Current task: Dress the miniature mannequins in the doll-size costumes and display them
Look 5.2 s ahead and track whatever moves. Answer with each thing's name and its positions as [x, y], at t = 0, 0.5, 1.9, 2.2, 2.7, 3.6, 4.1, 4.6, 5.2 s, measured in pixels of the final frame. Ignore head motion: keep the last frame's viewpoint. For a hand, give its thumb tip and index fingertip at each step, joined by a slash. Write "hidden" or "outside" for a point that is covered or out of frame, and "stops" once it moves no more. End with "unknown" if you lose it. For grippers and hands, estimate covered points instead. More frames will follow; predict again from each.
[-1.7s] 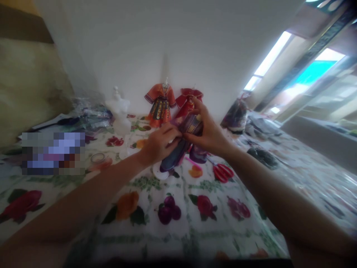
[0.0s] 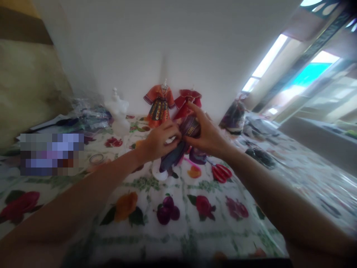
miniature mannequin in purple costume: [182, 139] [184, 140] [190, 136] [203, 122] [210, 118] [214, 122] [216, 123] [214, 124] [214, 116]
left hand: [179, 139]/[180, 141] [177, 138]/[178, 136] [169, 122]/[168, 117] [181, 131]/[176, 123] [207, 116]/[209, 114] [216, 116]/[212, 117] [216, 117]/[212, 118] [214, 115]/[214, 116] [216, 104]/[212, 99]
right hand: [186, 139]/[187, 103] [192, 129]/[189, 101] [201, 100]/[191, 100] [208, 91]/[198, 88] [220, 91]/[212, 89] [223, 91]/[216, 90] stops

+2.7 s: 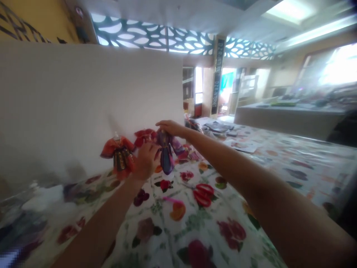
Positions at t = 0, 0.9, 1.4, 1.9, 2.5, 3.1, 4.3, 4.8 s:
miniature mannequin in purple costume: [166, 150] [170, 152] [172, 152] [170, 154] [168, 146] [169, 149] [168, 149] [166, 140]
left hand: [160, 151]/[161, 148] [167, 147]/[166, 148] [168, 147]/[166, 149] [166, 147]/[166, 147] [164, 137]/[160, 133] [166, 133]/[162, 130] [166, 128]/[165, 129] [163, 122]/[162, 123]
right hand: [160, 127]/[154, 127] [163, 126]/[158, 127] [164, 126]/[158, 126] [164, 125]/[158, 127] [164, 127]/[158, 125] [165, 125]/[161, 127] [184, 138]/[181, 139] [186, 137]/[182, 138]

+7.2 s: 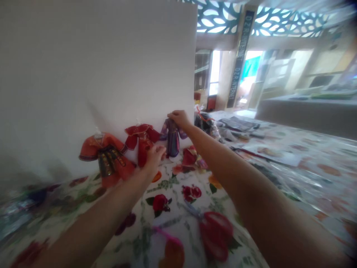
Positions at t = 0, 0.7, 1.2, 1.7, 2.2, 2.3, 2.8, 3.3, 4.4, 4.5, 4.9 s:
left hand: [165, 146]/[165, 146] [162, 137]/[165, 137] [161, 137]/[164, 137] [164, 134]/[166, 135] [176, 143]/[176, 144] [177, 132]/[174, 130] [172, 119]/[171, 120] [172, 118]/[171, 118] [171, 125]/[172, 116] [172, 125]/[173, 118] [172, 124]/[174, 119]
right hand: [168, 115]/[171, 121] [172, 115]/[176, 121] [178, 110]/[179, 118] [189, 126]/[190, 125] [190, 121]/[192, 116] [187, 118]/[187, 113] [179, 120]/[177, 117] [177, 120]/[174, 118] [180, 120]/[176, 116] stops

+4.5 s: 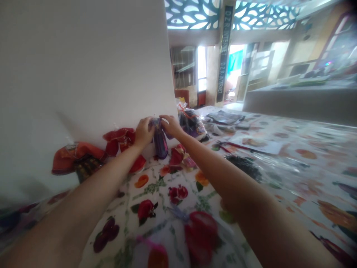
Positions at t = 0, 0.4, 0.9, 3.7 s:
right hand: [162, 121]/[158, 116] [163, 120]/[159, 117] [171, 121]/[166, 118] [153, 114]/[156, 116]

